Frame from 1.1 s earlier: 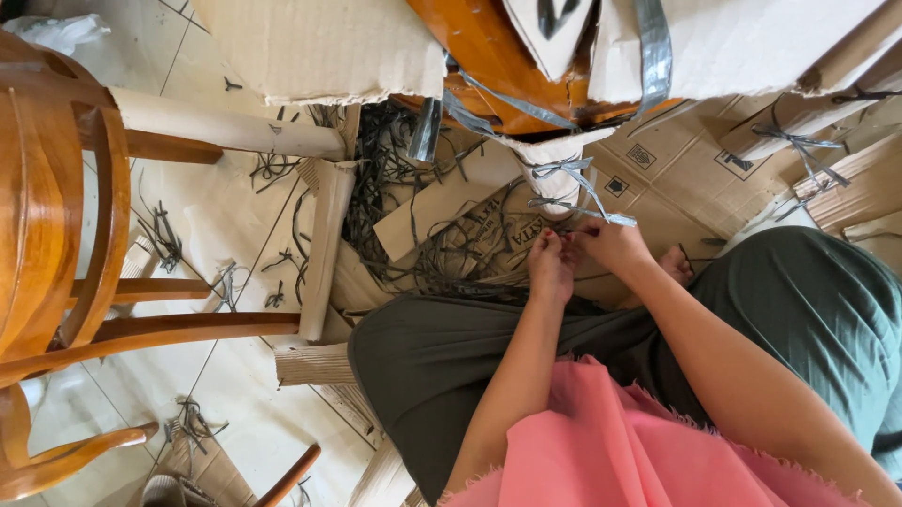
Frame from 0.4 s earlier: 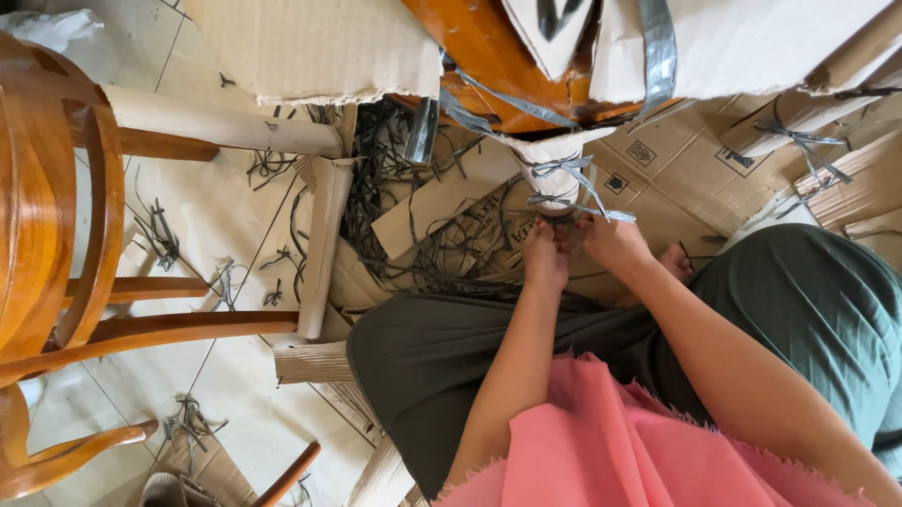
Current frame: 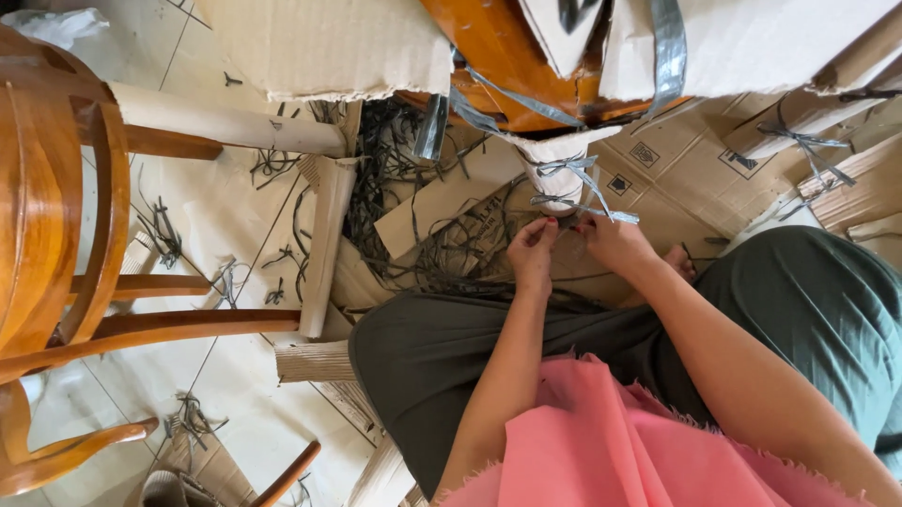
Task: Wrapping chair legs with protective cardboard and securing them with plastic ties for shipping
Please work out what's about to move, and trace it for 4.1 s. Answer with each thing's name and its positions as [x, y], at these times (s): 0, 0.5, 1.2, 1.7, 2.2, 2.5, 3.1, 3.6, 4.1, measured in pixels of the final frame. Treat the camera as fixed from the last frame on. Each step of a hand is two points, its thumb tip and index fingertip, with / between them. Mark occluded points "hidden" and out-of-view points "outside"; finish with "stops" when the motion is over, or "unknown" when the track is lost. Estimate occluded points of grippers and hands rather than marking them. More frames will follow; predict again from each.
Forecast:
thin gray plastic strip: hidden hidden [565, 286] [558, 294] [556, 297] [552, 288] [519, 284] [494, 284] [537, 289]
left hand: [555, 219]/[550, 220] [543, 220]/[526, 229] [503, 282]/[498, 263] [540, 307]/[544, 300] [540, 304]/[544, 299] [535, 293]/[542, 289] [446, 248]/[432, 242] [445, 254]/[452, 238] [529, 292]/[526, 287]
right hand: [582, 230]/[585, 230] [590, 227]/[590, 218] [580, 278]/[588, 266] [568, 297]/[570, 284] [568, 299]/[571, 284] [568, 291]/[570, 280] [536, 290]/[535, 281] [518, 275]/[515, 267] [541, 281]/[532, 277]

